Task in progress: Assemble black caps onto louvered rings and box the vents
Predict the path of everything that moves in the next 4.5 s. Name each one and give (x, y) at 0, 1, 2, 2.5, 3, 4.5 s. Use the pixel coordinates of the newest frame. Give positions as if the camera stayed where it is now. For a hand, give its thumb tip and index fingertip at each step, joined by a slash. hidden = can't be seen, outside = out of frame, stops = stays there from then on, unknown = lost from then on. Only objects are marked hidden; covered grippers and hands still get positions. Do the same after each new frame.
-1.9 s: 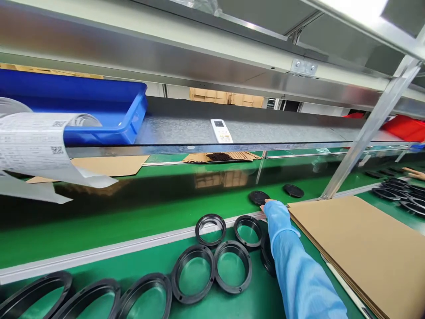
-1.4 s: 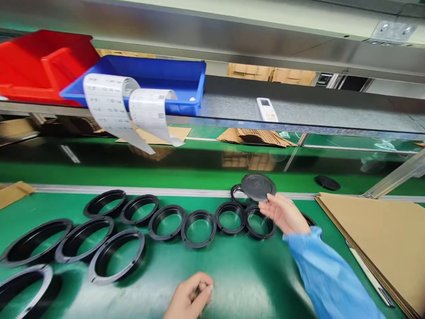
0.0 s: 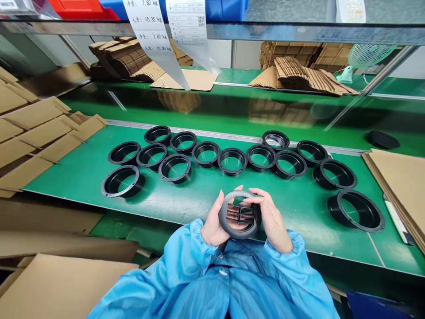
round black louvered cap: (240, 214) (237, 209) (222, 204) (222, 164) (226, 180) (245, 192)
black flanged plastic ring: (232, 160) (232, 160) (232, 160) (232, 160) (232, 160) (235, 197)
left hand: (223, 191)/(242, 188) (222, 188)/(241, 191) (217, 182)/(234, 184) (202, 187)/(214, 187) (202, 190)/(208, 191) (240, 174)/(235, 171)
right hand: (262, 202)/(245, 203) (261, 200)/(245, 200) (219, 220)/(220, 182) (216, 179)/(222, 152) (220, 177)/(227, 154) (259, 182)/(246, 177)

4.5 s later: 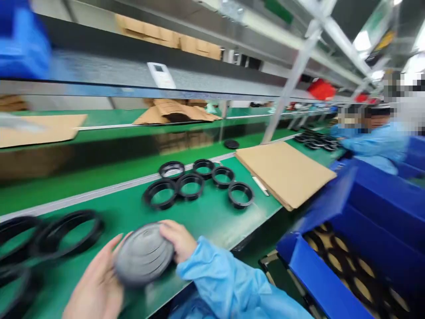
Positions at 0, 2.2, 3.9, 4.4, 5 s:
round black louvered cap: (231, 144) (231, 144) (231, 144) (210, 155) (172, 176)

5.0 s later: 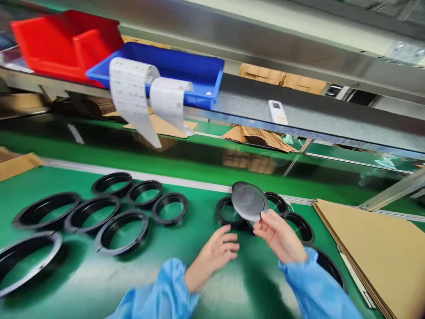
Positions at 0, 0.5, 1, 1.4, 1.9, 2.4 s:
round black louvered cap: (250, 202) (200, 256) (202, 266) (200, 259) (200, 254) (200, 260)
left hand: (227, 257)/(232, 234) (185, 236)/(209, 221) (191, 242)/(212, 226) (188, 234)/(210, 229) (187, 228)/(210, 233) (199, 234)/(214, 234)
right hand: (259, 212)/(258, 215) (222, 272)/(222, 265) (220, 256)/(211, 248) (227, 250)/(213, 241) (222, 253)/(212, 235) (193, 292)/(206, 232)

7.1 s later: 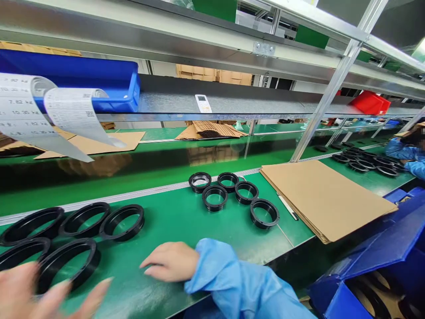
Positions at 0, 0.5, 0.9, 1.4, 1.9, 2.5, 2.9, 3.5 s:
black flanged plastic ring: (264, 213) (262, 214) (208, 222) (172, 229) (163, 230) (152, 238) (151, 241) (154, 237)
black flanged plastic ring: (246, 191) (246, 191) (246, 191) (246, 192) (233, 223) (161, 195) (144, 207) (142, 206)
black flanged plastic ring: (214, 196) (214, 196) (214, 196) (214, 196) (214, 196) (214, 196) (214, 196) (204, 209)
right hand: (147, 274)/(142, 269) (249, 219)/(252, 208) (198, 242)/(195, 226) (232, 195)/(234, 189) (223, 240)/(226, 231) (166, 202)/(164, 202) (153, 213)/(150, 212) (180, 206)/(183, 201)

